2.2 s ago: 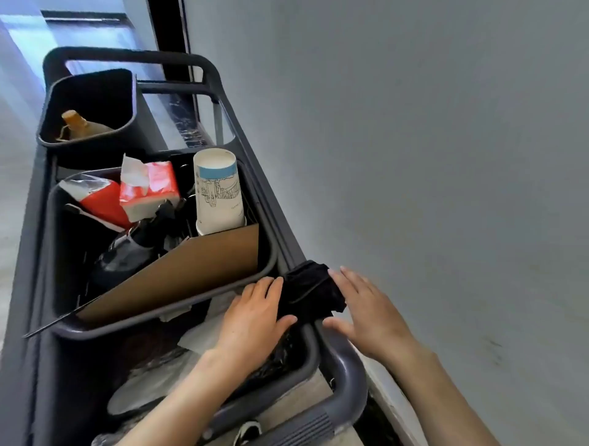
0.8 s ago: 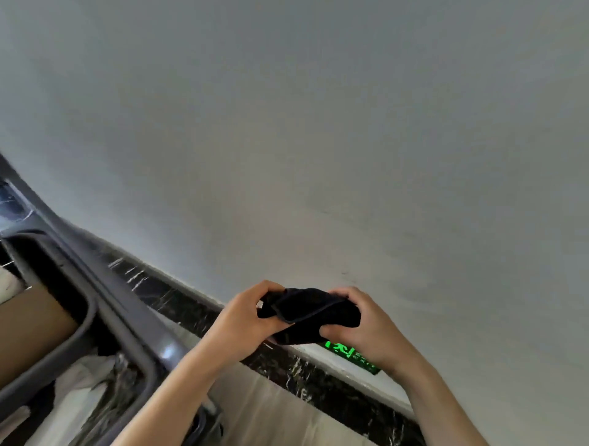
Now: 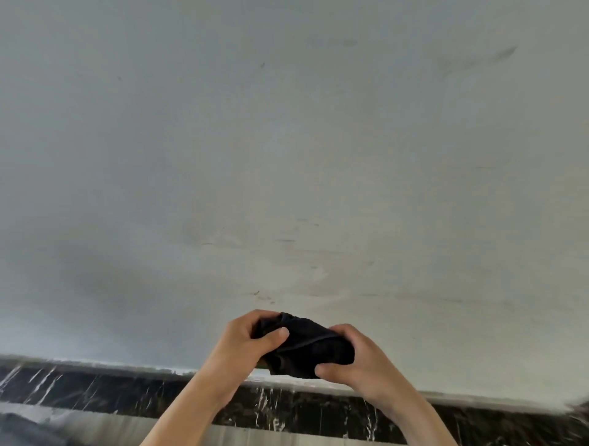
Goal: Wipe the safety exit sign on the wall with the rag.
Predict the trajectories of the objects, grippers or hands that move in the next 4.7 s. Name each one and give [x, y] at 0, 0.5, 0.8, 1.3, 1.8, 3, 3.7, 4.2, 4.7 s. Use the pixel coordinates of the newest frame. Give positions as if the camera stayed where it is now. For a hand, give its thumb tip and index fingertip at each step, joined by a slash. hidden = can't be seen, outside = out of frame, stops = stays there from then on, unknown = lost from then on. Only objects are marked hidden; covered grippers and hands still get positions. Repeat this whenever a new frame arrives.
black cleaning rag: [305, 346] [292, 343] [299, 358] [297, 371] [299, 373] [280, 352] [254, 351] [275, 355] [307, 357]
left hand: [283, 333]/[286, 322] [272, 335]/[276, 332] [278, 352]/[284, 352] [283, 367]/[284, 362] [263, 338]/[261, 328] [273, 307]/[275, 294] stops
right hand: [316, 372]/[320, 339] [301, 352]/[300, 339] [309, 353]/[298, 348] [300, 369]/[299, 361] [302, 368]/[301, 359] [278, 354]/[280, 345] [254, 370]/[251, 348] [276, 372]/[275, 349] [309, 374]/[308, 352]

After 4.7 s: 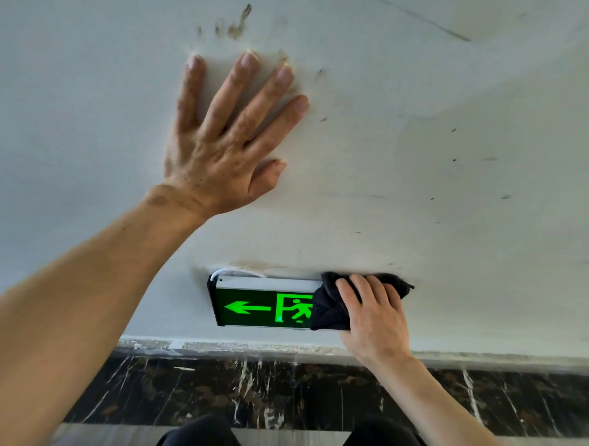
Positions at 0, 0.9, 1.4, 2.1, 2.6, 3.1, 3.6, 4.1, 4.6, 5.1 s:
black cleaning rag: [342, 298] [401, 347] [410, 308] [383, 338] [371, 350] [365, 359] [335, 352] [294, 353] [256, 352] [208, 361]
left hand: [282, 145]/[294, 83] [282, 146]/[295, 84] [283, 144]/[295, 82] [275, 140]/[284, 87] [273, 138]/[279, 85] [275, 140]/[281, 89] [275, 141]/[280, 90] [276, 141]/[279, 93] [277, 145]/[284, 96] [277, 145]/[280, 101]
right hand: [349, 330]/[346, 287] [414, 373]/[401, 327] [403, 304]/[418, 279] [389, 332]/[384, 314] [376, 346]/[372, 326] [366, 351]/[365, 343] [333, 342]/[334, 330] [294, 342]/[299, 332] [253, 344]/[262, 335] [204, 359]/[213, 344]

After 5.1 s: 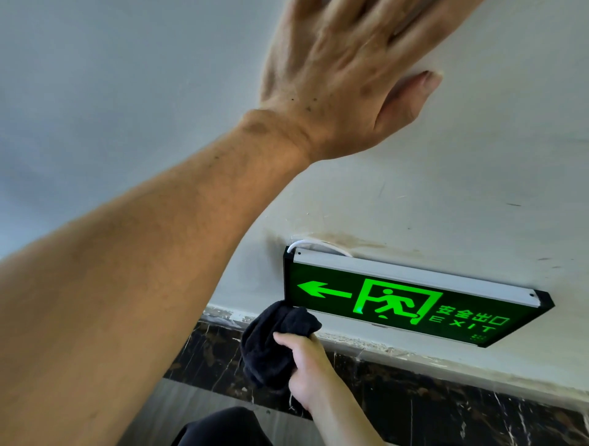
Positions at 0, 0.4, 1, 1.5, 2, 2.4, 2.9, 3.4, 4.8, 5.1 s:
black cleaning rag: [273, 343] [334, 367] [525, 356] [491, 339] [427, 326] [383, 314] [326, 296] [289, 292] [464, 346] [425, 335]
right hand: [270, 340]/[278, 326] [346, 354]/[343, 332] [522, 351]/[564, 344] [485, 330]/[515, 316] [420, 318]/[444, 303] [376, 310]/[392, 290] [311, 289]/[326, 277] [279, 289]/[292, 271] [450, 337]/[478, 329] [410, 329]/[434, 322]

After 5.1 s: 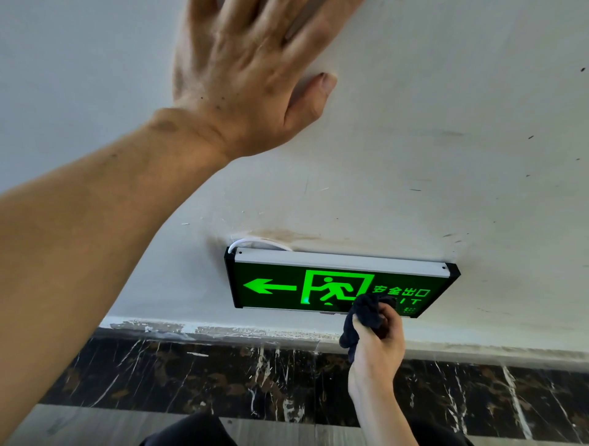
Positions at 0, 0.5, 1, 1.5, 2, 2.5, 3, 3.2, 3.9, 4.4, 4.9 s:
black cleaning rag: [364, 315] [326, 311] [259, 307] [217, 314] [238, 345] [341, 346] [320, 359] [309, 360] [200, 321] [209, 251] [207, 271]
left hand: [319, 54]/outside [321, 58]/outside [322, 56]/outside [322, 58]/outside [322, 58]/outside [292, 288]/[292, 249] [306, 346]/[314, 330] [290, 344]/[301, 328] [176, 310]/[201, 296] [218, 270]/[200, 245] [222, 286]/[217, 273]
right hand: [352, 312]/[370, 302] [314, 312]/[330, 299] [246, 310]/[259, 294] [206, 323]/[210, 302] [236, 360]/[238, 336] [336, 349]/[348, 312] [320, 340]/[328, 323] [323, 324]/[324, 313] [318, 162]/[335, 90] [314, 157]/[329, 90] [315, 156]/[331, 88]

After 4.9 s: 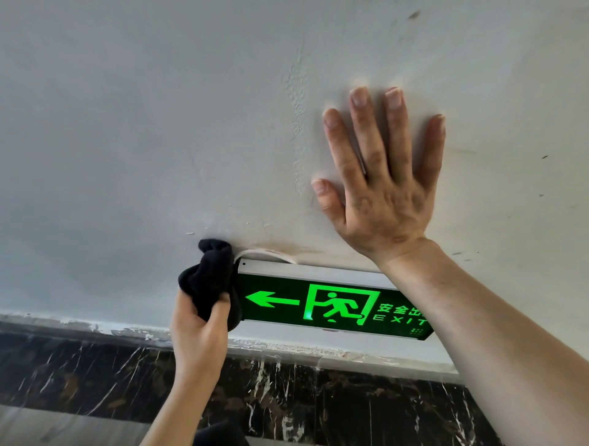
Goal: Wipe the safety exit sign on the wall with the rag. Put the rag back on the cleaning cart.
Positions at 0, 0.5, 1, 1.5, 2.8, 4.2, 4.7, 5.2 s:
black cleaning rag: [210, 281] [227, 321] [240, 364] [203, 364] [356, 352] hidden hidden hidden
left hand: [224, 297]/[220, 284] [227, 331]/[230, 318] [235, 370]/[240, 351] [202, 360]/[222, 345] [310, 339]/[309, 312] unknown
right hand: [322, 170]/[340, 103] [322, 169]/[340, 104] [321, 169]/[338, 103] [328, 179]/[349, 108] [393, 329]/[395, 303] unknown

